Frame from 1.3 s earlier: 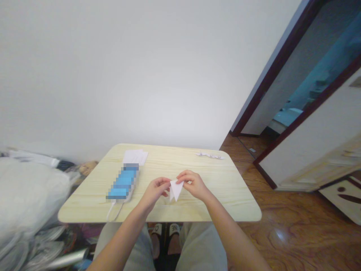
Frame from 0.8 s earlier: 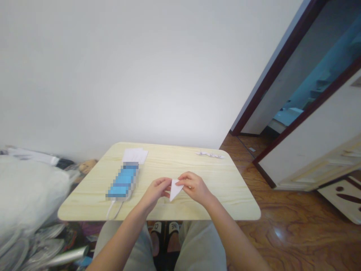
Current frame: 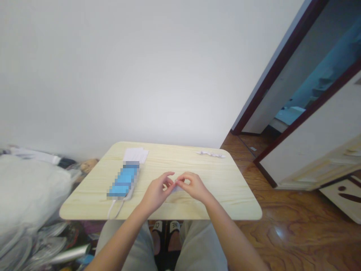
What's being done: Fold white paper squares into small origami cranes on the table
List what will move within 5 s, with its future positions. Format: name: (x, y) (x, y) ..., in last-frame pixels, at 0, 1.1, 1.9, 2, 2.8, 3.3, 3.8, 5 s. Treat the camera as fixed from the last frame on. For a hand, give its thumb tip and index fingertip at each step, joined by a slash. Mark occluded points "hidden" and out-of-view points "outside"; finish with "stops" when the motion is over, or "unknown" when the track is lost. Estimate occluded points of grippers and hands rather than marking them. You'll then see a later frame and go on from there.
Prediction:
left hand: (174, 185)/(175, 175) (171, 187)/(172, 178) (170, 187)/(171, 179) (170, 187)/(170, 184) (169, 187)/(168, 188) (170, 190)/(172, 189) (170, 189)/(169, 190) (172, 180)/(171, 184)
right hand: (177, 182)/(176, 184) (182, 184)/(181, 181) (182, 188)/(180, 190) (182, 187)/(180, 189) (181, 186)/(182, 185) (180, 188)/(181, 187) (180, 189)/(180, 190) (172, 185)/(173, 188)

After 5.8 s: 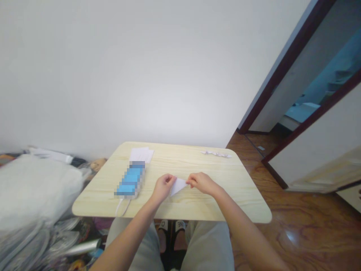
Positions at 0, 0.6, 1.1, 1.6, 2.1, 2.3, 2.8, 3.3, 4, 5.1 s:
folded white paper square: (178, 185) (174, 180) (176, 179) (175, 183) (174, 182) (174, 183) (172, 183) (172, 181) (175, 183) (178, 186)
left hand: (177, 177)/(176, 183) (174, 172)/(173, 177) (172, 175)/(176, 176) (172, 179)/(175, 178) (172, 177)/(174, 176) (172, 177)/(174, 176) (171, 177)/(174, 179) (171, 178)/(173, 177) (173, 181)/(175, 180) (174, 183)/(176, 184)
right hand: (187, 181)/(189, 186) (181, 183)/(179, 179) (182, 183)/(181, 179) (182, 183)/(181, 178) (181, 186)/(179, 180) (180, 186)/(177, 180) (174, 191)/(174, 185) (175, 187)/(179, 171) (179, 178)/(180, 176) (183, 177)/(182, 180)

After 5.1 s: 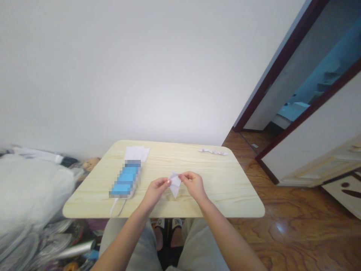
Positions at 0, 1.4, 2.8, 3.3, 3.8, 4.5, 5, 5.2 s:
left hand: (171, 182)/(173, 182) (169, 179)/(169, 182) (166, 179)/(166, 181) (167, 180)/(167, 181) (167, 181)/(167, 182) (168, 182)/(169, 179) (169, 181)/(171, 185) (168, 180)/(170, 183)
right hand: (180, 175)/(179, 178) (171, 186)/(169, 180) (178, 176)/(178, 180) (174, 180)/(178, 177) (174, 179)/(177, 174) (171, 184)/(169, 181) (172, 182)/(172, 177) (173, 181)/(171, 178)

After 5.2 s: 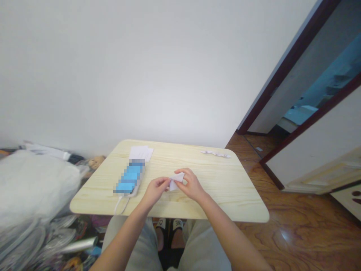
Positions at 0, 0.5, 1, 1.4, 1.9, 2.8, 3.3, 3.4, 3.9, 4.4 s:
folded white paper square: (176, 180) (174, 180) (173, 181) (171, 177) (172, 179) (169, 175) (171, 174) stops
left hand: (172, 180)/(174, 183) (169, 179)/(173, 181) (171, 183)/(174, 185) (166, 178)/(169, 177) (166, 177)/(169, 178) (165, 176)/(164, 173) (165, 176)/(165, 174) (166, 176)/(166, 174) (167, 176)/(165, 175) (170, 177)/(169, 174)
right hand: (176, 182)/(174, 178) (178, 184)/(173, 183) (179, 187)/(173, 188) (181, 176)/(176, 173) (177, 180)/(177, 176) (174, 180)/(176, 178) (177, 177)/(176, 174) (176, 176)/(176, 173) (177, 175)/(178, 168) (179, 176)/(178, 174)

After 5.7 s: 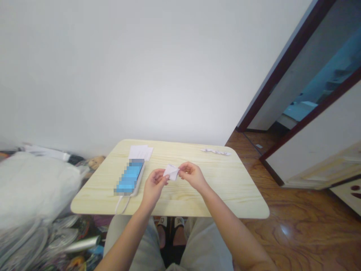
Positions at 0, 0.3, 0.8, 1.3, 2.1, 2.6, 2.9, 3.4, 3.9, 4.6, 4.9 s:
folded white paper square: (171, 172) (171, 172) (172, 172) (172, 174) (174, 179) (175, 180) (173, 173) (172, 173) (169, 176) (172, 173) (172, 173)
left hand: (170, 176)/(166, 172) (169, 175)/(164, 174) (169, 175)/(166, 173) (169, 176)/(165, 171) (170, 177)/(170, 179) (169, 178)/(168, 181) (167, 175)/(166, 177) (166, 175)/(166, 178) (165, 185)/(169, 177) (144, 183)/(139, 173) (142, 186)/(137, 175)
right hand: (178, 173)/(179, 170) (177, 174)/(179, 171) (178, 172)/(182, 170) (177, 172)/(178, 171) (173, 176)/(173, 175) (176, 170)/(175, 176) (168, 182)/(172, 173) (172, 181)/(174, 172) (175, 177)/(170, 170) (178, 174)/(174, 168) (178, 174)/(174, 168)

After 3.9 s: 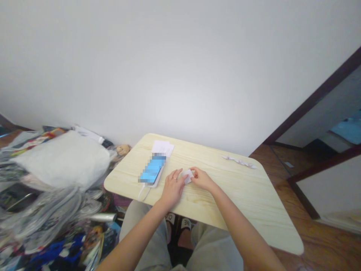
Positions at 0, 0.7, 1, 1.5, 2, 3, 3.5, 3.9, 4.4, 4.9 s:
folded white paper square: (187, 176) (190, 174) (190, 174) (192, 177) (193, 176) (195, 179) (194, 182) stops
left hand: (183, 184)/(188, 177) (164, 177)/(161, 166) (163, 180)/(159, 168) (174, 182)/(173, 170) (158, 178)/(155, 165) (191, 174)/(191, 175) (191, 178)/(190, 174) (191, 193)/(193, 185) stops
right hand: (193, 178)/(189, 170) (196, 176)/(193, 169) (196, 176)/(193, 169) (198, 177)/(194, 173) (199, 177)/(194, 173) (200, 175)/(198, 169) (197, 183)/(198, 176) (198, 182)/(198, 178) (198, 183)/(194, 182) (198, 184)/(194, 183)

